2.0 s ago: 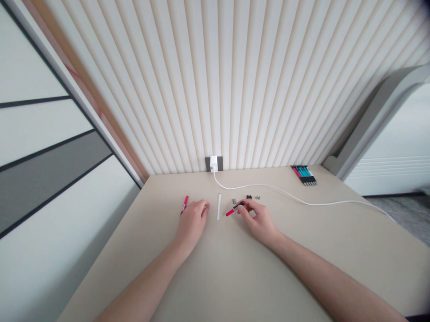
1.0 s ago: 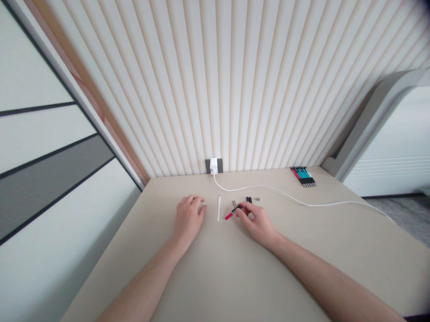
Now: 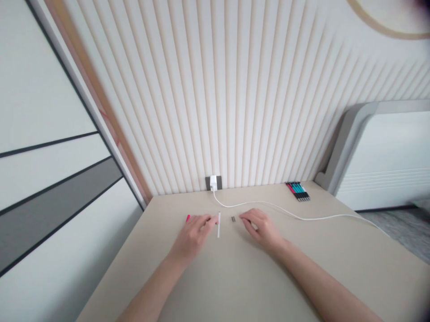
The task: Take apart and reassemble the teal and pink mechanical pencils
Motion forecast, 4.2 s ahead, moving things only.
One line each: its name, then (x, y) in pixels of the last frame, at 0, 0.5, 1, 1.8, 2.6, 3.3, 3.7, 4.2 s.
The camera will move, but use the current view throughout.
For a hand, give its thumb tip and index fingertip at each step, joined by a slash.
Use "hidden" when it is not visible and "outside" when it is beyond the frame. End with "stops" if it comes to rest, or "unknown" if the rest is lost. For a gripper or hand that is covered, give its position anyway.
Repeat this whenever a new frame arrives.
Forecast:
pink pencil barrel with black clip: (212, 222) (176, 225) (178, 224) stops
pink mechanical pencil body: (292, 191) (292, 191) (292, 191) (290, 190) (218, 232) (217, 239) (219, 236) (217, 236)
black pencil grip: hidden hidden hidden hidden (228, 234) (228, 245) (227, 241) (226, 240)
left hand: (208, 226)/(218, 219) (175, 229)/(181, 232) (182, 231)/(186, 222) (182, 232)/(189, 224) (216, 235)/(219, 233) (219, 246)/(220, 246) (217, 244)/(222, 239) (218, 242)/(218, 242)
right hand: (245, 221)/(238, 219) (298, 200)/(297, 197) (296, 200)/(295, 202) (301, 196)/(299, 197) (235, 232)/(233, 239) (232, 248)/(234, 252) (233, 241)/(236, 253) (233, 239)/(233, 243)

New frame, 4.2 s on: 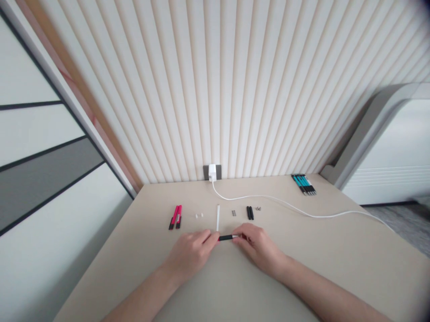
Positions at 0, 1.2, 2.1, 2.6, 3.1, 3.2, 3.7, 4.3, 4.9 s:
silver cone tip: (235, 236) hidden (260, 207) stops
left hand: (216, 241)/(217, 240) (215, 241)/(218, 239) (215, 241)/(217, 240) (216, 240)/(217, 239) (222, 248)/(222, 244) (222, 248)/(221, 243) (219, 245)/(219, 241) (219, 246)/(219, 245) (210, 241)/(224, 231)
right hand: (234, 238)/(233, 241) (267, 200)/(262, 201) (261, 208)/(257, 206) (260, 205)/(256, 203) (231, 247)/(231, 252) (231, 246)/(230, 248) (230, 249)/(226, 242) (232, 247)/(224, 245) (232, 237)/(227, 234)

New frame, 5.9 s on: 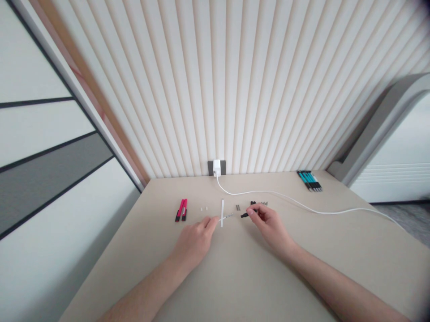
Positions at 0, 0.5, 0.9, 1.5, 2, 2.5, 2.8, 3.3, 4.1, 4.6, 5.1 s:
black pencil grip: (247, 215) (244, 243) (244, 243) (244, 243) (244, 243) (244, 243) (244, 243) (244, 243) (244, 243) (245, 236) (252, 205)
small metal spring: (230, 216) (233, 223) (239, 222) (240, 214) (241, 208) stops
thin white lead tube: (223, 218) (226, 225) stops
left hand: (208, 227)/(216, 224) (217, 231)/(217, 232) stops
right hand: (248, 210)/(247, 215) (242, 225)/(237, 222) (243, 222)/(241, 227) (246, 207)/(243, 207) (245, 209)/(242, 208) (243, 208)/(245, 212) (244, 208)/(244, 212) (243, 210)/(242, 213) (245, 214)/(242, 216) (249, 238)/(246, 238) (255, 208)/(251, 205)

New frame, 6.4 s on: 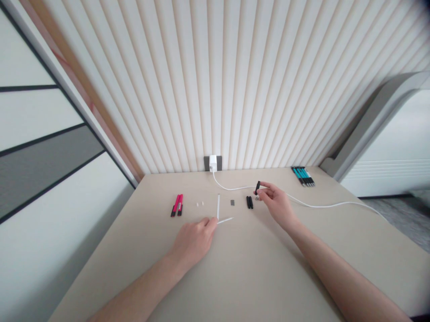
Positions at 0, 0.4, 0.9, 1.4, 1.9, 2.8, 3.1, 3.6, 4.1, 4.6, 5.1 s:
black pencil grip: (257, 188) (258, 187) (255, 191) (246, 199) (245, 199) (245, 198) (245, 201) (241, 201) stops
right hand: (258, 190)/(258, 185) (258, 190)/(260, 182) (258, 189)/(258, 187) (249, 203)/(244, 203) (247, 206)/(244, 207) (247, 206)/(245, 207) (250, 204)/(247, 202) (256, 206)/(253, 206) (252, 206)/(250, 202) (249, 208)/(243, 198) (255, 209)/(239, 202)

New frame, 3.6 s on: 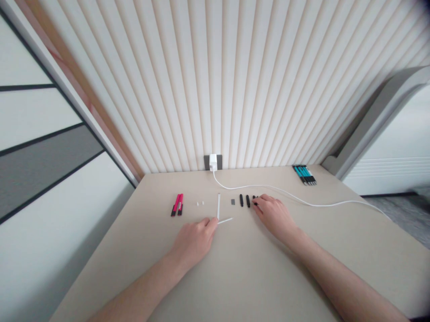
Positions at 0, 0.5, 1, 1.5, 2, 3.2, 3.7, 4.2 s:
thin white lead tube: (224, 220) (225, 220) (224, 220) (225, 220) (225, 220) (225, 213) (234, 216) (222, 210)
left hand: (214, 227)/(214, 229) (214, 227)/(214, 229) (214, 227)/(214, 230) (214, 227)/(214, 229) (214, 227)/(214, 229) (213, 224)/(217, 222) (216, 227)/(217, 223) (211, 226)/(216, 218)
right hand: (257, 206)/(253, 205) (252, 205)/(250, 201) (249, 207)/(243, 198) (256, 208)/(240, 202) (248, 208)/(240, 202) (233, 225)/(222, 214) (240, 212)/(234, 212) (228, 230)/(223, 227)

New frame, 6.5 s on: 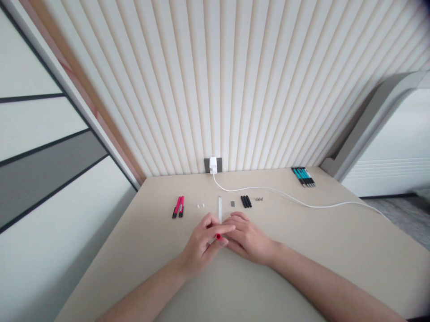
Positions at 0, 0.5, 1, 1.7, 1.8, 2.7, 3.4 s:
pink mechanical pencil body: (218, 236) (226, 219) (226, 220) (231, 215) stops
left hand: (226, 242)/(234, 231) (216, 221)/(216, 218) (220, 229)/(225, 227) (210, 227)/(210, 232) (208, 225)/(209, 230) (206, 222)/(211, 224) (192, 215)/(195, 219)
right hand: (223, 244)/(217, 236) (234, 223)/(230, 220) (236, 220)/(233, 218) (241, 214)/(237, 211) stops

